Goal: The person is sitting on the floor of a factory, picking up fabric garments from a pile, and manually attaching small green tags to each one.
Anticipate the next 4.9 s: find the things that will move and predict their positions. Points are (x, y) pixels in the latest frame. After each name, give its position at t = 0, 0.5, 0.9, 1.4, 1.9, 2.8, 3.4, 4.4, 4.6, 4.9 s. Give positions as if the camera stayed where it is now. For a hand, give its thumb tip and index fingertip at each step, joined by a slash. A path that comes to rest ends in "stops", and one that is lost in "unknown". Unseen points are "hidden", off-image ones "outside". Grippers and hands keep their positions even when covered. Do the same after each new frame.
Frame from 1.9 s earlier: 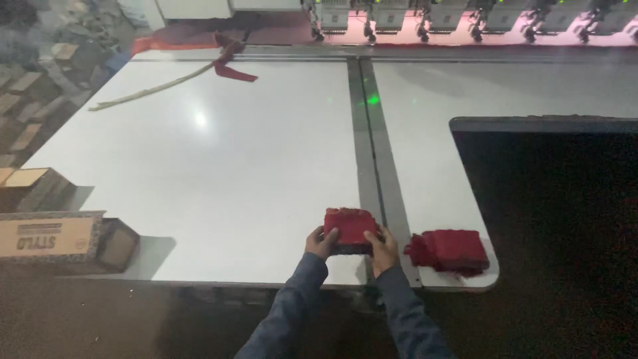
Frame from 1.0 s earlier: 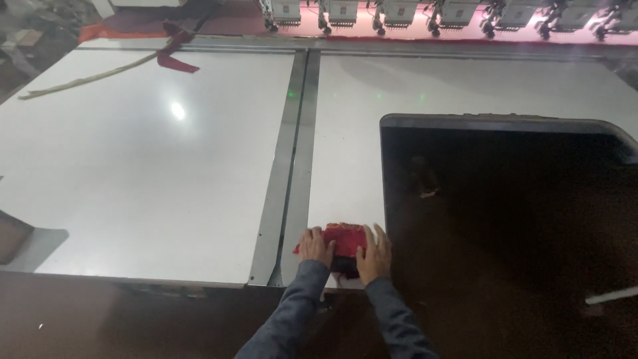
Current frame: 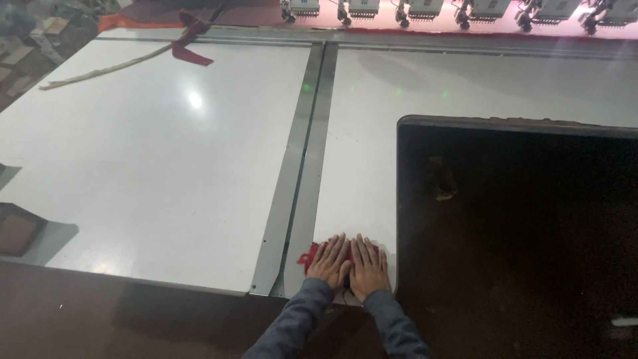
left hand: (349, 263)/(348, 240) (356, 256)/(350, 233) (350, 258)/(341, 236) (257, 259)/(250, 244) (133, 276)/(129, 263) outside outside outside outside outside
right hand: (348, 265)/(352, 239) (359, 260)/(351, 233) (351, 261)/(346, 234) (283, 255)/(294, 241) (164, 264)/(174, 250) outside outside outside outside outside

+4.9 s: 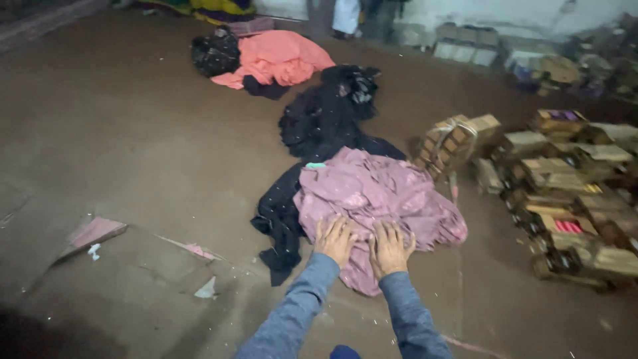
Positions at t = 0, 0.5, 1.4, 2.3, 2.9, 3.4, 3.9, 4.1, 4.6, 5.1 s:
mauve embroidered garment: (374, 207) (374, 207) (374, 207) (374, 207) (373, 188) (372, 188) (369, 169) (368, 162) (367, 136) (360, 138)
mint green fabric tag: (315, 166) (315, 166) (315, 166) (315, 166) (315, 166) (321, 162) (325, 139) (332, 129) (348, 65) (357, 66)
left hand: (357, 236)/(351, 224) (315, 160)/(310, 156) (313, 117)/(311, 109) (309, 172)/(303, 166) (316, 168)/(314, 169) (318, 172)/(320, 172) (323, 143)/(323, 144) (329, 127)/(330, 129) (342, 57)/(345, 62) (349, 51)/(350, 55)
right hand: (372, 236)/(375, 224) (326, 159)/(328, 149) (321, 119)/(324, 113) (321, 160)/(323, 154) (315, 171)/(315, 165) (319, 163)/(324, 162) (329, 143)/(326, 134) (336, 133)/(333, 129) (350, 58)/(348, 59) (363, 55)/(360, 61)

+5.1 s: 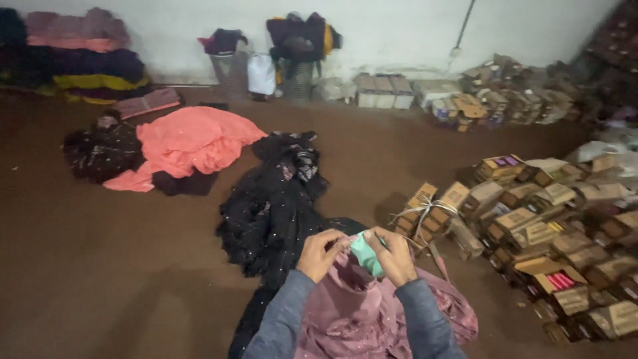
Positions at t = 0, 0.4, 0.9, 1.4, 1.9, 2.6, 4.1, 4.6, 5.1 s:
mauve embroidered garment: (369, 309) (374, 304) (393, 309) (398, 323) (394, 320) stops
mint green fabric tag: (365, 254) (392, 270) (424, 282) (432, 297) (434, 296) (422, 286) (418, 296) (420, 297) hidden
left hand: (350, 240)/(350, 240) (380, 254)/(381, 255) (401, 263)/(406, 263) (408, 277)/(412, 275) (423, 289)/(418, 283) (407, 274)/(410, 276) (406, 282)/(407, 282) (404, 278)/(403, 280) (386, 294)/(389, 275)
right hand: (368, 235)/(364, 240) (391, 251)/(386, 256) (410, 265)/(406, 264) (422, 274)/(417, 280) (425, 270)/(427, 284) (423, 281)/(422, 272) (416, 285)/(410, 289) (417, 287)/(412, 293) (401, 298)/(400, 294)

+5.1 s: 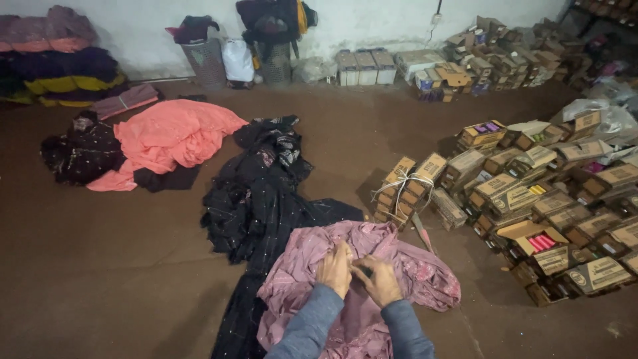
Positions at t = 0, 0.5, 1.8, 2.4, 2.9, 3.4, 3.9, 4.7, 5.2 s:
mint green fabric tag: hidden hidden (343, 263) (376, 254) (374, 258) (385, 248) (400, 239) (382, 246) (354, 237)
left hand: (342, 267)/(344, 247) (325, 245)/(326, 249) (359, 281)/(360, 274) (370, 275)/(358, 255) (367, 243)/(376, 243) (366, 266)/(365, 250) (344, 234)/(349, 228) (375, 239)/(376, 241) (337, 223)/(336, 221)
right hand: (351, 269)/(351, 265) (390, 269)/(389, 266) (374, 240)/(371, 252) (392, 254)/(385, 256) (390, 255)/(393, 240) (393, 241)/(385, 236) (455, 243)/(450, 231) (387, 236)/(382, 227) (368, 257)/(369, 252)

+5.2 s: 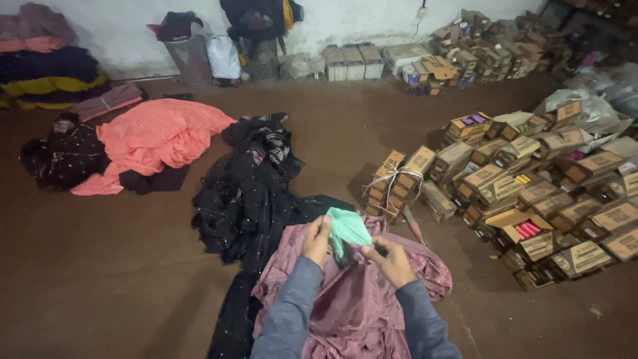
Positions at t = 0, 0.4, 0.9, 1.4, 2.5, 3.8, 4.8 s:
mint green fabric tag: (346, 229) (347, 244) (349, 265) (349, 262) (330, 251) (329, 254) (335, 276)
left hand: (329, 216)/(327, 214) (361, 230)/(348, 216) (366, 246)/(359, 242) (355, 237)/(356, 239) (340, 231)/(331, 242) (343, 234)/(340, 231) (349, 246)/(346, 245)
right hand: (360, 248)/(361, 243) (362, 253)/(365, 245) (363, 246)/(364, 241) (363, 246)/(362, 245) (346, 241)/(345, 251) (346, 239)/(344, 237) (352, 241)/(351, 242)

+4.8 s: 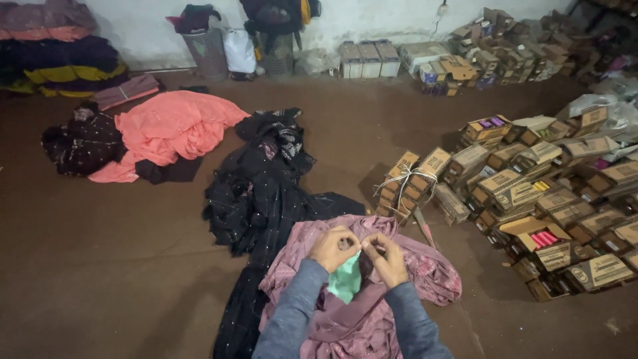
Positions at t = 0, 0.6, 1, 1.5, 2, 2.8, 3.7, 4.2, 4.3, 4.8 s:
mint green fabric tag: (346, 276) (346, 282) (345, 286) (345, 292) (346, 289) (347, 285) stops
left hand: (361, 246)/(358, 246) (363, 250)/(360, 251) (365, 254)/(362, 247) (362, 255)/(358, 254) (357, 252)/(355, 255) (360, 253)/(359, 254) (359, 255)/(359, 254) stops
right hand: (364, 242)/(363, 243) (370, 244)/(370, 246) (367, 249)/(365, 251) (365, 254)/(363, 253) (365, 254)/(362, 256) (366, 251)/(365, 251) (360, 261)/(360, 257) (361, 260)/(363, 253) (361, 263)/(365, 254) (360, 262)/(357, 262)

